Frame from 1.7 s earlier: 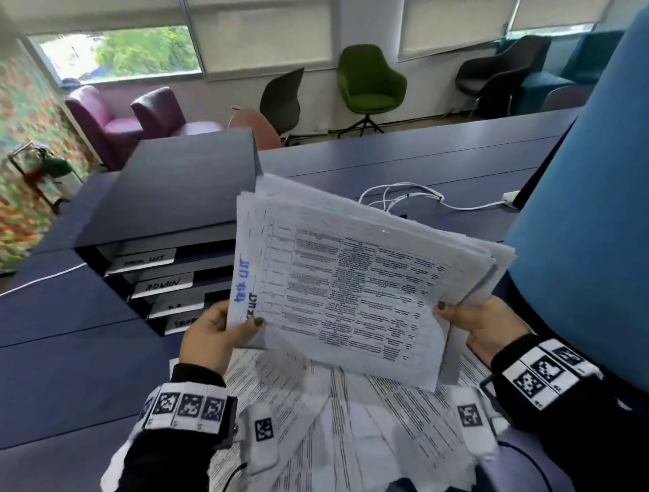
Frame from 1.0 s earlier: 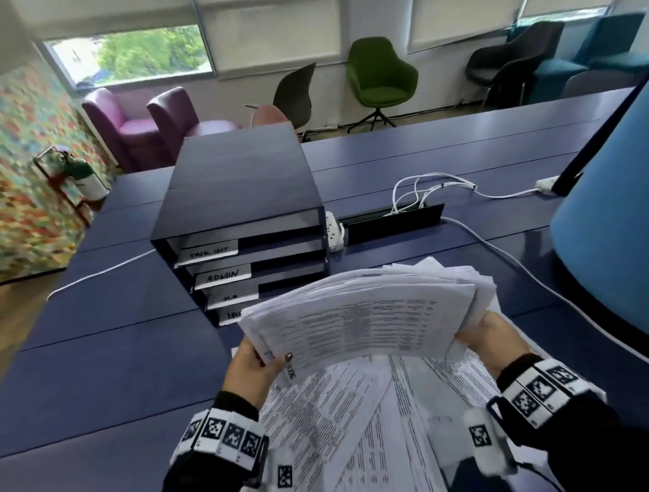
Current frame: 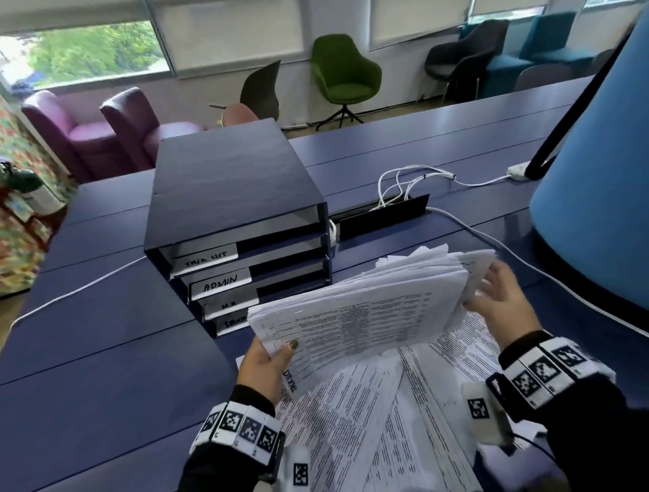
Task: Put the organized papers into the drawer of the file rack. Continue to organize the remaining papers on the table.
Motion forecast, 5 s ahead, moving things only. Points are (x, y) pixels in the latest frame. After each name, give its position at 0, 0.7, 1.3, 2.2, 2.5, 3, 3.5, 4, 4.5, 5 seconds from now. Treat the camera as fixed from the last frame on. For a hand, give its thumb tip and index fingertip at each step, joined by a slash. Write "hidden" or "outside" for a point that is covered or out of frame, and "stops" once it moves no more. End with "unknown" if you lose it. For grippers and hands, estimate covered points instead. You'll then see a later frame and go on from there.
stack of papers marked Task List: (365, 317) (341, 337) (304, 341) (258, 284) (255, 260) (241, 244) (246, 241) (251, 233) hidden hidden
paper stack with red HR mark: hidden hidden hidden hidden hidden (299, 383) (299, 383) (299, 383) (299, 383) (329, 413)
left hand: (294, 340)/(290, 329) (273, 322)/(270, 302) (208, 305)/(205, 306) (202, 286)/(208, 289) (201, 263)/(222, 273) (216, 278)/(221, 273) (242, 282)/(234, 255) (237, 263)/(226, 263) (265, 341)/(274, 320) (281, 380)/(277, 355)
right hand: (459, 302)/(465, 259) (364, 302)/(354, 246) (354, 299)/(356, 303) (310, 270)/(311, 283) (314, 247)/(314, 254) (301, 237)/(292, 240) (311, 270)/(289, 249) (297, 270)/(282, 234) (357, 304)/(324, 297) (387, 391)/(385, 362)

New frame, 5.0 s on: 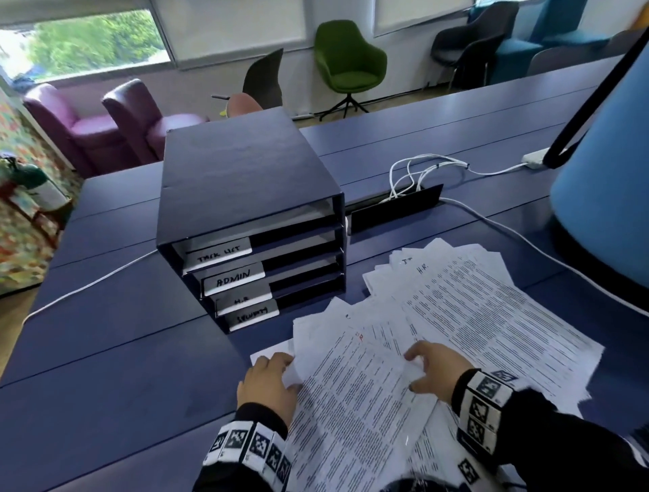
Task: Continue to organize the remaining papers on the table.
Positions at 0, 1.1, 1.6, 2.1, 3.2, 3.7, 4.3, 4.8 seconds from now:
paper stack with red HR mark: (350, 411) (275, 374) (278, 388) (257, 392) (297, 418) (321, 392) (301, 306) (402, 359)
printed sheet marked H.R. in bold: hidden hidden (383, 373) (374, 375) (421, 353) (450, 294) (449, 339) (419, 252)
left hand: (298, 376)/(292, 351) (207, 357)/(207, 346) (210, 384)/(214, 371) (191, 396)/(190, 382) (231, 408)/(239, 392) (259, 352)/(259, 351) (209, 282)/(204, 279) (324, 319)/(324, 324)
right hand: (407, 387)/(404, 357) (400, 402)/(395, 387) (423, 368)/(425, 369) (425, 365)/(425, 369) (476, 316)/(468, 316) (515, 254)/(504, 250) (506, 308)/(498, 298) (457, 325)/(443, 318)

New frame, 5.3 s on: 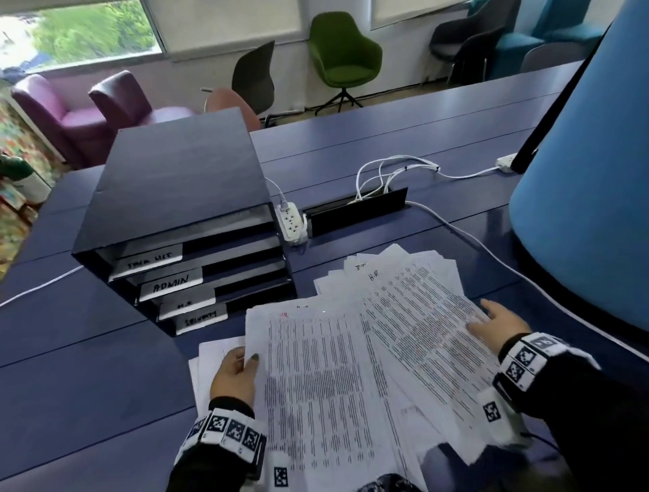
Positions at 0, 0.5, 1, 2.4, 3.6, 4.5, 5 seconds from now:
paper stack with red HR mark: (314, 391) (317, 389) (336, 386) (308, 400) (268, 373) (323, 367) (297, 401)
printed sheet marked IT: (361, 265) (361, 265) hidden (414, 322) (381, 318) hidden hidden
left hand: (254, 356)/(255, 352) (251, 357)/(253, 352) (276, 348)/(274, 335) (256, 385)/(238, 377) (196, 371)/(192, 350) (250, 337)/(247, 326) (231, 385)/(216, 380)
right hand: (468, 326)/(481, 304) (468, 325)/(474, 311) (477, 323)/(473, 324) (464, 345)/(477, 314) (435, 343)/(439, 344) (404, 361)/(393, 355) (396, 358)/(411, 359)

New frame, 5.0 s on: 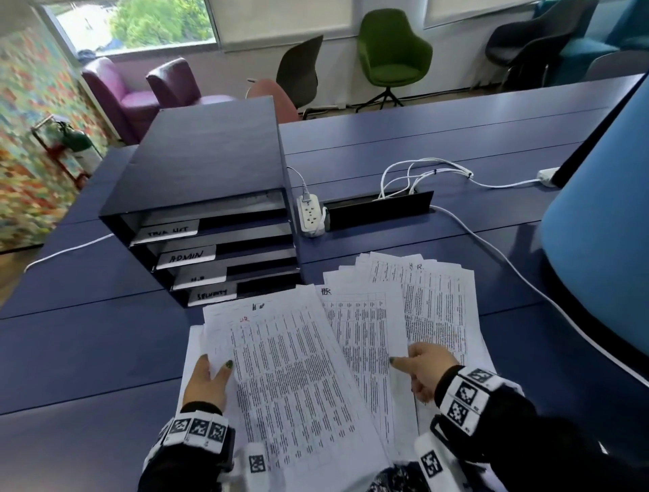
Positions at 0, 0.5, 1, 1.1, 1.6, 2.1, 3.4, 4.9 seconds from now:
paper stack with red HR mark: (289, 387) (292, 374) (339, 364) (339, 364) (318, 376) (327, 375) (326, 368) (308, 395)
printed sheet with scribbled HR mark: (367, 350) (401, 325) (420, 321) (413, 316) hidden hidden hidden hidden
printed sheet with faint HR mark: (436, 314) (436, 314) (436, 314) (436, 314) (433, 340) (431, 344) hidden hidden
printed sheet marked HR: hidden hidden hidden hidden hidden hidden (440, 311) (409, 346)
left hand: (229, 360)/(216, 354) (230, 342)/(228, 331) (279, 325)/(280, 305) (281, 327)/(280, 305) (258, 341)/(251, 335) (276, 350)/(268, 338) (267, 320)/(251, 310) (259, 369)/(231, 367)
right hand: (392, 361)/(408, 365) (446, 326)/(444, 331) (416, 348)/(410, 346) (405, 354)/(397, 353) (469, 335)/(475, 333) (460, 326)/(467, 324) (389, 339)/(380, 327) (452, 342)/(466, 323)

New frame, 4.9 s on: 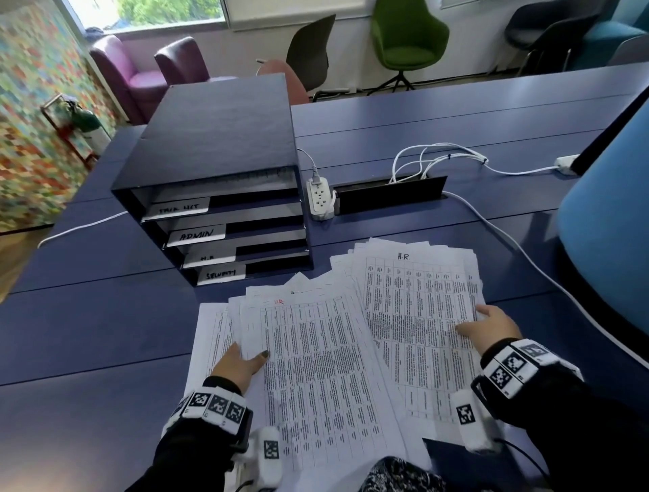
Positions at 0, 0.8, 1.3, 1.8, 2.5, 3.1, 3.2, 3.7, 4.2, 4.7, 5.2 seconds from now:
paper stack with red HR mark: (314, 375) (309, 369) (331, 340) (339, 270) (346, 231) (376, 260) (374, 292) (382, 295) (385, 304) (398, 210) (415, 188)
printed sheet marked HR: (418, 330) (418, 317) (449, 291) hidden hidden hidden hidden hidden hidden hidden hidden
left hand: (268, 348)/(239, 346) (261, 345)/(245, 333) (283, 317)/(277, 291) (288, 264)/(267, 244) (281, 253)/(262, 234) (275, 301)/(269, 279) (274, 311)/(270, 291) (311, 308)/(287, 291) (289, 310)/(296, 297) (305, 275)/(295, 259) (291, 262)/(292, 232)
right hand: (461, 327)/(476, 309) (470, 309)/(465, 300) (464, 287)/(458, 279) (444, 264)/(419, 271) (423, 294)/(414, 289) (462, 278)/(469, 256) (464, 303)/(462, 277) (481, 292)/(465, 274) (462, 287)/(479, 276) (423, 266)/(420, 257) (441, 239)/(453, 241)

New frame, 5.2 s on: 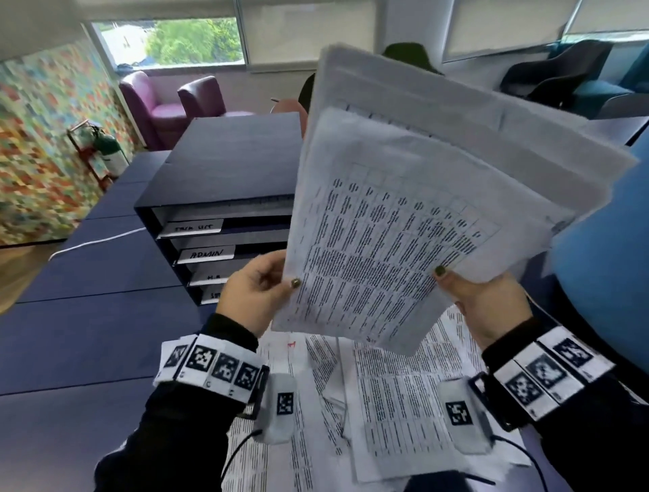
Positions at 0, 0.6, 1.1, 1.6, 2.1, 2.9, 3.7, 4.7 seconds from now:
paper stack with red HR mark: (416, 218) (377, 282) (402, 247) (354, 263) (302, 317) (280, 380) (276, 378) (275, 366)
printed sheet marked HR: hidden hidden hidden hidden hidden (400, 344) (396, 366) (417, 339)
left hand: (298, 282)/(300, 253) (314, 300)/(311, 271) (307, 296)/(316, 278) (277, 263)/(296, 248) (259, 242)/(265, 223) (231, 363)/(235, 363) (225, 354)/(228, 344) (218, 350)/(224, 330)
right hand: (439, 266)/(451, 268) (431, 284)/(422, 267) (446, 266)/(444, 249) (441, 240)/(502, 169) (342, 287)/(341, 282) (326, 371)/(352, 366) (436, 370)/(467, 362) (478, 331)/(470, 328)

